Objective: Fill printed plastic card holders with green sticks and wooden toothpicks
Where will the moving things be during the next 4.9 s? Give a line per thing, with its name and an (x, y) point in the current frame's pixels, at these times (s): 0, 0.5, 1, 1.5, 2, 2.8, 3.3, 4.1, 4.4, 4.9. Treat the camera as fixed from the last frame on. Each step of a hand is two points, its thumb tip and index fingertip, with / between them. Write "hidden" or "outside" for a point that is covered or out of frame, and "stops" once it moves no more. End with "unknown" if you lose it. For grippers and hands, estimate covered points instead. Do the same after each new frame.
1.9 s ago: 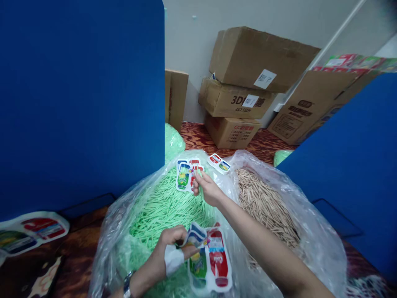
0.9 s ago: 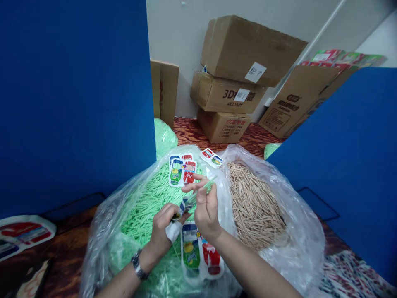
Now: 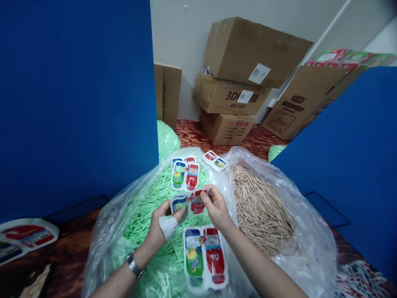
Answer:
printed twin-can plastic pouch: (189, 204) (184, 180) stops
printed twin-can plastic pouch: (205, 257) (205, 257) (207, 250) (215, 231) (212, 228) (212, 231) (218, 228) (241, 228) (228, 220) (225, 224)
left hand: (184, 208)/(180, 207) (187, 215)/(190, 208) (202, 238)/(204, 228) (204, 241)/(190, 203) (208, 237)/(206, 229) (217, 243)/(212, 240) (223, 241)/(216, 239) (240, 244)/(237, 230) (230, 228)/(224, 216) (228, 229)/(219, 213)
right hand: (202, 194)/(200, 194) (197, 170)/(197, 161) (209, 230)/(213, 222) (217, 216)/(217, 220) (221, 219)/(218, 218) (256, 214)/(252, 213) (212, 212)/(219, 197) (222, 230)/(221, 226) (230, 203)/(226, 198) (229, 194)/(228, 195)

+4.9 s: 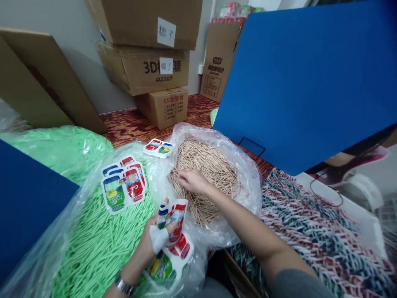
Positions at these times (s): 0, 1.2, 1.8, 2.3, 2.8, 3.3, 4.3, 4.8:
printed twin-can plastic pouch: (172, 219) (172, 218) (157, 212) (161, 218) (162, 220) (165, 219) (157, 217) (144, 220)
bunch of tan wooden toothpicks: (177, 175) (180, 182) (183, 182) (188, 187) (188, 183) (187, 174) hidden hidden
left hand: (178, 219)/(172, 204) (179, 220)/(178, 212) (166, 211)/(166, 198) (172, 222)/(171, 219) (172, 226)/(170, 226) (172, 225)/(169, 226) (160, 222)/(158, 212) (144, 229)/(143, 230)
right hand: (177, 180)/(178, 181) (181, 186)/(180, 185) (183, 179)/(181, 181) (186, 176)/(182, 177) (189, 172)/(185, 174) (188, 165)/(185, 168) (172, 199)/(168, 197) (153, 211)/(147, 193)

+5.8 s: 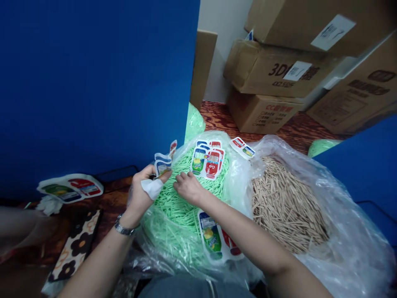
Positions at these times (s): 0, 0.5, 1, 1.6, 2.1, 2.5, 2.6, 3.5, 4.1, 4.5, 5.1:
printed twin-can plastic pouch: (165, 161) (169, 161) (169, 159) (186, 168) hidden hidden hidden (182, 175) (196, 184) (196, 180) (202, 178)
bunch of green sticks: hidden hidden (178, 184) (181, 197) (180, 190) (177, 189) (178, 187) (215, 177) (222, 171) hidden hidden
left hand: (169, 174)/(166, 169) (170, 175)/(165, 178) (170, 170)/(164, 177) (182, 176)/(177, 183) unknown
right hand: (177, 187)/(178, 188) (175, 186)/(177, 187) (179, 187)/(176, 185) (180, 203)/(185, 211) (181, 195)/(182, 192) (178, 197)/(177, 196) (179, 196)/(178, 195) (215, 165)/(210, 167) (223, 167)/(213, 171) (214, 179)/(203, 167) (218, 169)/(217, 170)

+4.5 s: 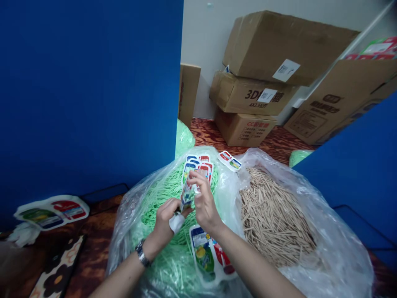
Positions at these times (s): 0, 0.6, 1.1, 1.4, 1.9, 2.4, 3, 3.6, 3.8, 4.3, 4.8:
printed twin-can plastic pouch: (187, 195) (193, 193) (193, 195) (197, 178) stops
printed twin-can plastic pouch: (212, 252) (212, 252) (212, 252) (212, 252) (214, 246) (218, 219) (218, 222) (222, 226) stops
left hand: (188, 209)/(183, 216) (189, 202)/(188, 196) (191, 197)/(186, 187) (200, 205)/(203, 194) (201, 209)/(204, 201) (211, 228)/(200, 196) (227, 238)/(220, 239) (234, 240)/(231, 236) (231, 238)/(228, 236) stops
right hand: (200, 193)/(190, 182) (206, 183)/(205, 184) (209, 181)/(208, 182) (211, 171)/(211, 163) (216, 226)/(219, 220) (221, 208)/(221, 213) (233, 224)/(226, 221) (236, 227)/(234, 211) (256, 227)/(252, 227) (246, 244)/(254, 242) (245, 241)/(247, 240)

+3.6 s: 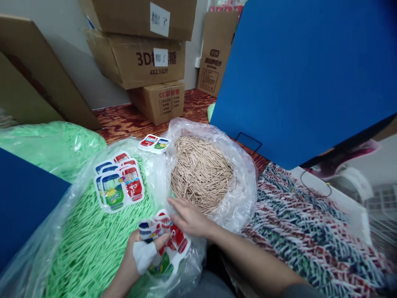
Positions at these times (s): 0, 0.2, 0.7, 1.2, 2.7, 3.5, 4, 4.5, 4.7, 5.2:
printed twin-can plastic pouch: (154, 229) (153, 229) (155, 229) (155, 231) (181, 194) (170, 196) (152, 214) (163, 218) (167, 218) (159, 222)
bunch of tan wooden toothpicks: hidden hidden hidden hidden hidden (190, 196) (198, 198) (199, 187) (190, 185) (165, 211)
left hand: (169, 234)/(168, 228) (166, 234)/(167, 230) (168, 235)/(168, 229) (167, 235)/(168, 233) (185, 186)/(188, 175) (183, 201)/(183, 194) (167, 216)/(166, 213) (176, 223)/(171, 228) (175, 223)/(172, 225) (168, 225)/(164, 231)
right hand: (172, 215)/(168, 198) (191, 197)/(190, 198) (192, 213)/(198, 205) (191, 212)/(194, 207) (192, 196)/(190, 200) (191, 205)/(194, 206) (201, 204)/(201, 205) (197, 177)/(196, 181) (191, 178)/(187, 181) (166, 209)/(161, 191)

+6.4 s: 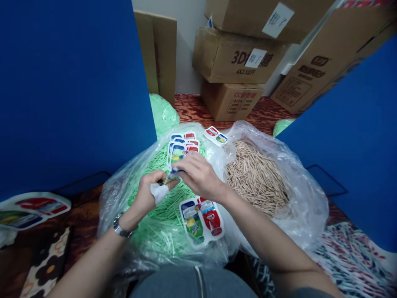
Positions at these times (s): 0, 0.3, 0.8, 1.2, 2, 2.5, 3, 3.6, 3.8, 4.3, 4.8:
printed twin-can plastic pouch: (173, 175) (155, 163) (159, 164) (156, 163) (166, 163) (168, 172) (181, 175) stops
bunch of green sticks: hidden hidden hidden hidden (170, 190) (203, 155) (199, 153) (198, 161) (202, 161) (197, 163) (197, 161)
left hand: (175, 183)/(166, 188) (160, 176)/(154, 178) (162, 178)/(154, 182) (159, 174)/(148, 183) (172, 170)/(165, 177) (174, 179)/(169, 182) (180, 187)/(175, 193) (182, 187)/(178, 193) stops
right hand: (181, 173)/(174, 168) (179, 190)/(178, 184) (173, 192)/(175, 193) (174, 190)/(175, 191) (169, 196)/(174, 199) (202, 146)/(199, 151) (194, 153)/(190, 155) (198, 161)/(187, 164) (202, 160)/(191, 164) (197, 163)/(188, 163) (195, 162)/(185, 162)

